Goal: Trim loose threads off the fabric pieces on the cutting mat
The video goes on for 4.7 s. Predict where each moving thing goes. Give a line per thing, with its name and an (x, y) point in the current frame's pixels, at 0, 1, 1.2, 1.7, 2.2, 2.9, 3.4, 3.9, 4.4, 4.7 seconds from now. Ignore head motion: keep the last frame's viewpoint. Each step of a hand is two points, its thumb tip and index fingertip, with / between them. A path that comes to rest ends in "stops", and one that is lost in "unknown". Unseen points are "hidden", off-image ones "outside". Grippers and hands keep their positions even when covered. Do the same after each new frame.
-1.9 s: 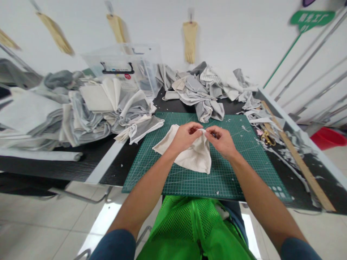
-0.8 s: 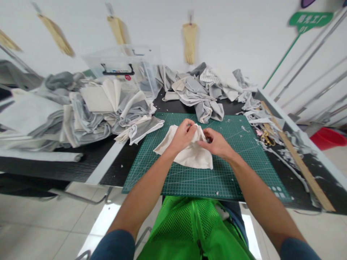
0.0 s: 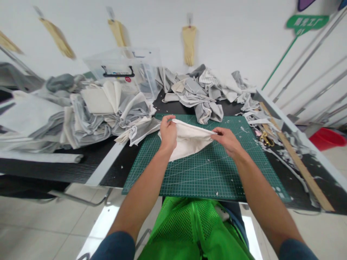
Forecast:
cream fabric piece: (186, 141) (199, 152) (198, 149) (199, 149) (199, 145) (193, 146) (194, 143) (193, 142) (178, 135) (167, 139)
small black thread snips: (219, 134) (211, 139) (213, 137) (214, 137) hidden hidden (221, 131) (218, 132) (192, 123) (185, 126)
left hand: (175, 124)/(175, 118) (206, 142)/(203, 138) (198, 135)/(195, 133) (203, 150)/(204, 134) (191, 129)/(193, 130) (186, 123)/(190, 123) (185, 136)/(186, 119) (184, 131)/(185, 133) (165, 125)/(166, 117) (179, 135)/(180, 134)
right hand: (210, 136)/(210, 136) (200, 142)/(202, 144) (201, 139)/(203, 140) (203, 137)/(201, 137) (214, 127)/(210, 136) (212, 129)/(213, 133) (215, 131)/(211, 128) (208, 132)/(211, 135) (184, 121)/(186, 126) (183, 126)/(182, 127)

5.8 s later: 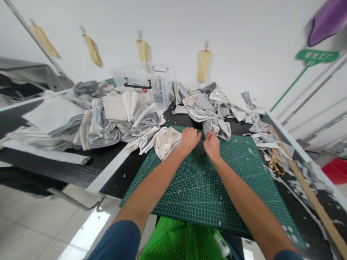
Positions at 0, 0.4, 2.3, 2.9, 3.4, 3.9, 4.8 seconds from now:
gray fabric piece: (216, 127) (219, 128) (211, 156) (210, 162) (209, 164) (205, 163) (205, 166)
left hand: (199, 133)/(197, 135) (206, 132)/(207, 133) unknown
right hand: (209, 136)/(207, 132) (213, 137)/(212, 131) (220, 153)/(227, 146) (224, 148)/(225, 139) (214, 150)/(213, 144) (218, 153)/(222, 148) (217, 157)/(222, 149)

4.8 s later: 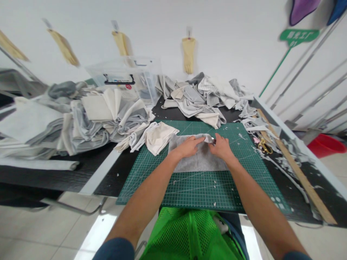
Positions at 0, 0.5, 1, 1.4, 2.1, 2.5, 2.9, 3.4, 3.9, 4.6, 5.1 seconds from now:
left hand: (196, 148)/(205, 139) (203, 143)/(200, 148) (200, 143)/(198, 143) (202, 138)/(203, 137) (203, 138)/(205, 136) (204, 139)/(205, 140) (205, 137)/(202, 143) (205, 138)/(198, 143) (204, 137)/(206, 137) (203, 135)/(201, 135) (201, 135)/(201, 134)
right hand: (209, 145)/(213, 138) (208, 142)/(210, 143) (208, 142)/(209, 134) (205, 141)/(206, 131) (206, 139)/(206, 132) (208, 137)/(206, 137) (209, 135)/(208, 136) (207, 139)/(205, 137) (204, 139)/(202, 137) (210, 136)/(207, 130) (205, 140)/(203, 131)

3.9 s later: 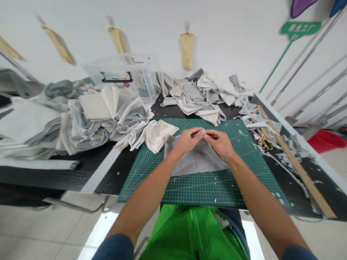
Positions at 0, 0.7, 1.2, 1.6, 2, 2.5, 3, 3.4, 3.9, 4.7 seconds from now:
gray fabric piece: (197, 156) (197, 156) (196, 156) (196, 157) (197, 157) (196, 156) (196, 155) (190, 154) (188, 155) (189, 147)
left hand: (204, 134)/(205, 134) (202, 132)/(200, 132) (200, 132)/(201, 132) (199, 134)/(202, 133) (200, 134)/(202, 134) (202, 132)/(200, 132) (194, 129)/(193, 129) (178, 126)/(179, 125) (206, 144)/(205, 139) (185, 132)/(184, 129)
right hand: (204, 136)/(202, 134) (209, 133)/(207, 127) (205, 137)/(202, 128) (205, 137)/(201, 131) (205, 136)/(201, 133) (210, 131)/(206, 131) (208, 135)/(205, 137) (209, 151)/(206, 146) (207, 137)/(207, 140) (213, 143)/(210, 141)

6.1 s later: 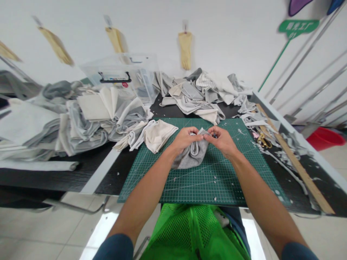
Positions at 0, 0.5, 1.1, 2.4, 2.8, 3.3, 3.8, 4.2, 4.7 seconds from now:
small black thread snips: (214, 135) (214, 135) (215, 134) (215, 134) (215, 134) (212, 127) (211, 132) (211, 134) (211, 135)
left hand: (204, 138)/(200, 137) (203, 141)/(202, 132) (204, 134)/(200, 133) (207, 137)/(202, 131) (204, 133)/(202, 131) (202, 132)/(200, 130) (200, 129)/(199, 129) (201, 130)/(200, 130) (201, 131)/(202, 132)
right hand: (204, 136)/(207, 135) (204, 137)/(202, 134) (205, 135)/(204, 134) (205, 133)/(208, 131) (205, 134)/(208, 133) (209, 131)/(208, 125) (207, 134)/(204, 127) (206, 135)/(201, 130) (206, 136)/(201, 131)

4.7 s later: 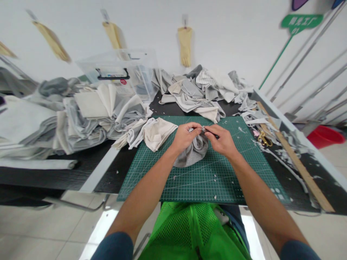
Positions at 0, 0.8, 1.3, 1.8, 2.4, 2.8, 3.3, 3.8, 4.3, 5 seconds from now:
left hand: (201, 129)/(202, 130) (201, 129)/(202, 130) (201, 129)/(201, 129) (200, 128)/(195, 124) stops
right hand: (206, 134)/(201, 129) (205, 135)/(201, 131) (211, 129)/(208, 125) (205, 132)/(203, 130) stops

